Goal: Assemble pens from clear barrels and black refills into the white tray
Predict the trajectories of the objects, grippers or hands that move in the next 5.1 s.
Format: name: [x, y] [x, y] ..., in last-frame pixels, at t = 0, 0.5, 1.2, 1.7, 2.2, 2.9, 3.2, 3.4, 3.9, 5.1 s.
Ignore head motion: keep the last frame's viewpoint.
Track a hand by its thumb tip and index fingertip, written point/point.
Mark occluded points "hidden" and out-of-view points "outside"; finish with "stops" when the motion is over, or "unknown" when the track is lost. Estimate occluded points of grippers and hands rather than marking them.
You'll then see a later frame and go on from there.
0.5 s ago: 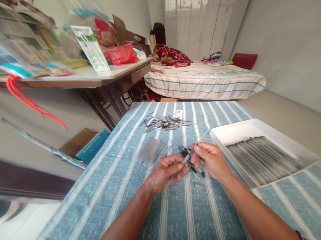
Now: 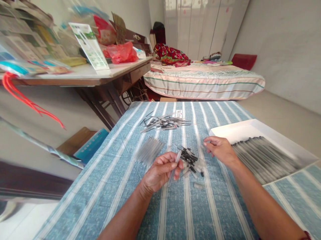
clear pen barrel: [174, 169] [171, 171] [171, 178] [170, 171] [170, 171] [169, 173] [169, 173] [169, 175] [171, 177] [171, 176]
left hand: [177, 164]/[179, 161] [175, 163]/[181, 151] [179, 166]/[183, 158] [177, 162]/[180, 159] [177, 163]/[180, 161] [177, 164]/[181, 163] [177, 164]/[181, 164] [177, 165]/[182, 165] [179, 169]/[183, 169] [180, 169]/[183, 168]
right hand: [204, 143]/[203, 143] [204, 146]/[203, 146] [191, 150]/[190, 153] [185, 150]/[184, 150] [182, 155]/[181, 154] [183, 157]/[182, 156] [182, 158]/[182, 157] [183, 160]/[183, 159] [187, 164]/[186, 164] [184, 162]/[187, 165]

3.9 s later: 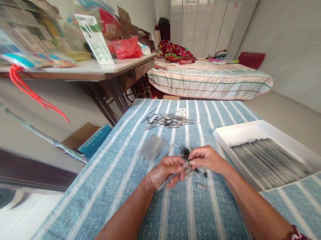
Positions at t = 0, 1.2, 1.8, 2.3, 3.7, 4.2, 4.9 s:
clear pen barrel: [174, 175] [174, 175] [175, 175] [175, 175] [185, 176] [184, 179] [179, 165]
left hand: [182, 168]/[187, 168] [183, 168]/[187, 167] [184, 169]/[187, 166] [184, 169]/[187, 165] [192, 176]/[189, 182] [190, 175]/[188, 183] [182, 160]/[178, 165]
right hand: [191, 163]/[190, 163] [188, 161]/[191, 164] [188, 160]/[190, 163] [188, 157]/[194, 165] [190, 158]/[196, 165] [190, 158]/[196, 164] [205, 140]/[207, 145]

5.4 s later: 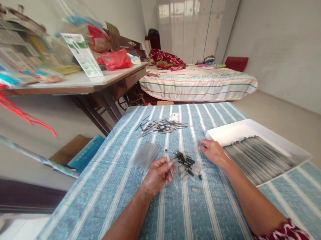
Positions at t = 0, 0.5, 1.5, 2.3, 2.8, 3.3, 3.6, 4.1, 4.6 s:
clear pen barrel: [171, 167] [171, 168] [168, 168] [161, 159] [159, 157] [162, 159] [162, 159] [160, 158] [214, 136]
clear pen cap: hidden hidden hidden [182, 158] [175, 165] [177, 165] [175, 164] [173, 163] hidden
left hand: [172, 162]/[171, 166] [172, 163]/[171, 166] [171, 163]/[171, 168] [161, 153]/[161, 156] [158, 153]/[157, 155] [161, 155]/[160, 156] [162, 155]/[162, 157] [163, 155]/[163, 157] [166, 156]/[167, 155]
right hand: [199, 147]/[199, 148] [197, 151]/[198, 151] [184, 153]/[180, 154] [181, 159]/[182, 163] [172, 171]/[178, 170] [174, 170]/[178, 168] [174, 168]/[179, 168] [174, 166]/[176, 168] [225, 141]/[224, 144]

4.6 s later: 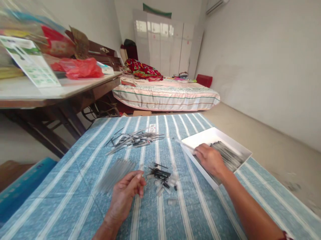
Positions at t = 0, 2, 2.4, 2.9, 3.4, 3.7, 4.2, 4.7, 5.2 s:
clear pen barrel: hidden hidden hidden hidden hidden [139, 179] [140, 180] [147, 185] [141, 187]
left hand: [141, 176]/[144, 174] [150, 182]/[150, 182] [136, 177]/[136, 175] [137, 181]/[137, 179] [141, 176]/[142, 176] [144, 177]/[145, 176] [146, 176]/[147, 176] [151, 180]/[152, 182] [147, 177]/[149, 178]
right hand: [197, 152]/[197, 154] [225, 146]/[227, 151] [207, 147]/[204, 147] [175, 171]/[177, 172] [169, 168]/[171, 167] [170, 165]/[171, 165] [160, 173]/[161, 177] [161, 165]/[160, 164] [169, 165]/[166, 166]

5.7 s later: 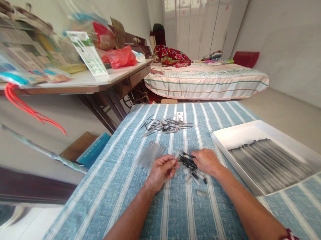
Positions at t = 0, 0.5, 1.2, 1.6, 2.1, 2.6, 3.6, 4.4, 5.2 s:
clear pen barrel: [170, 167] [170, 167] [169, 168] [172, 170] [171, 175] [169, 173] [173, 178] stops
left hand: [176, 160]/[176, 161] [176, 160]/[176, 162] [175, 162]/[176, 164] [177, 164]/[179, 169] [177, 166]/[180, 170] [173, 164]/[177, 166] [179, 172]/[183, 175] [179, 172]/[183, 176] [180, 174]/[181, 178]
right hand: [194, 157]/[196, 161] [196, 159]/[197, 162] [197, 150]/[196, 149] [199, 150]/[197, 150] [193, 154]/[191, 156] [196, 154]/[196, 155] [191, 164]/[190, 161] [189, 166]/[187, 164] [188, 167]/[188, 170]

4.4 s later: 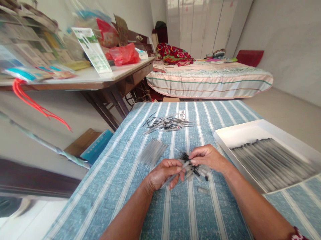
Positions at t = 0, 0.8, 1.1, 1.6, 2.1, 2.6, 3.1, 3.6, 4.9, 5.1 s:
clear pen barrel: [175, 175] [175, 176] [174, 176] [174, 176] [174, 175] [174, 175] [178, 175] [176, 159] [166, 149] [167, 150]
left hand: [181, 169]/[185, 172] [182, 170]/[183, 174] [182, 171]/[183, 174] [182, 170]/[182, 174] [182, 170]/[182, 174] [182, 170]/[182, 173] [185, 172]/[183, 172] [180, 158]/[178, 160] [162, 145]/[159, 146] [164, 146]/[160, 146]
right hand: [191, 163]/[189, 160] [190, 163]/[190, 166] [189, 160]/[191, 166] [188, 162]/[191, 166] [187, 161]/[192, 166] [187, 160]/[192, 167] [187, 161]/[193, 166] [187, 150]/[190, 159] [185, 156]/[186, 154] [184, 157]/[184, 156]

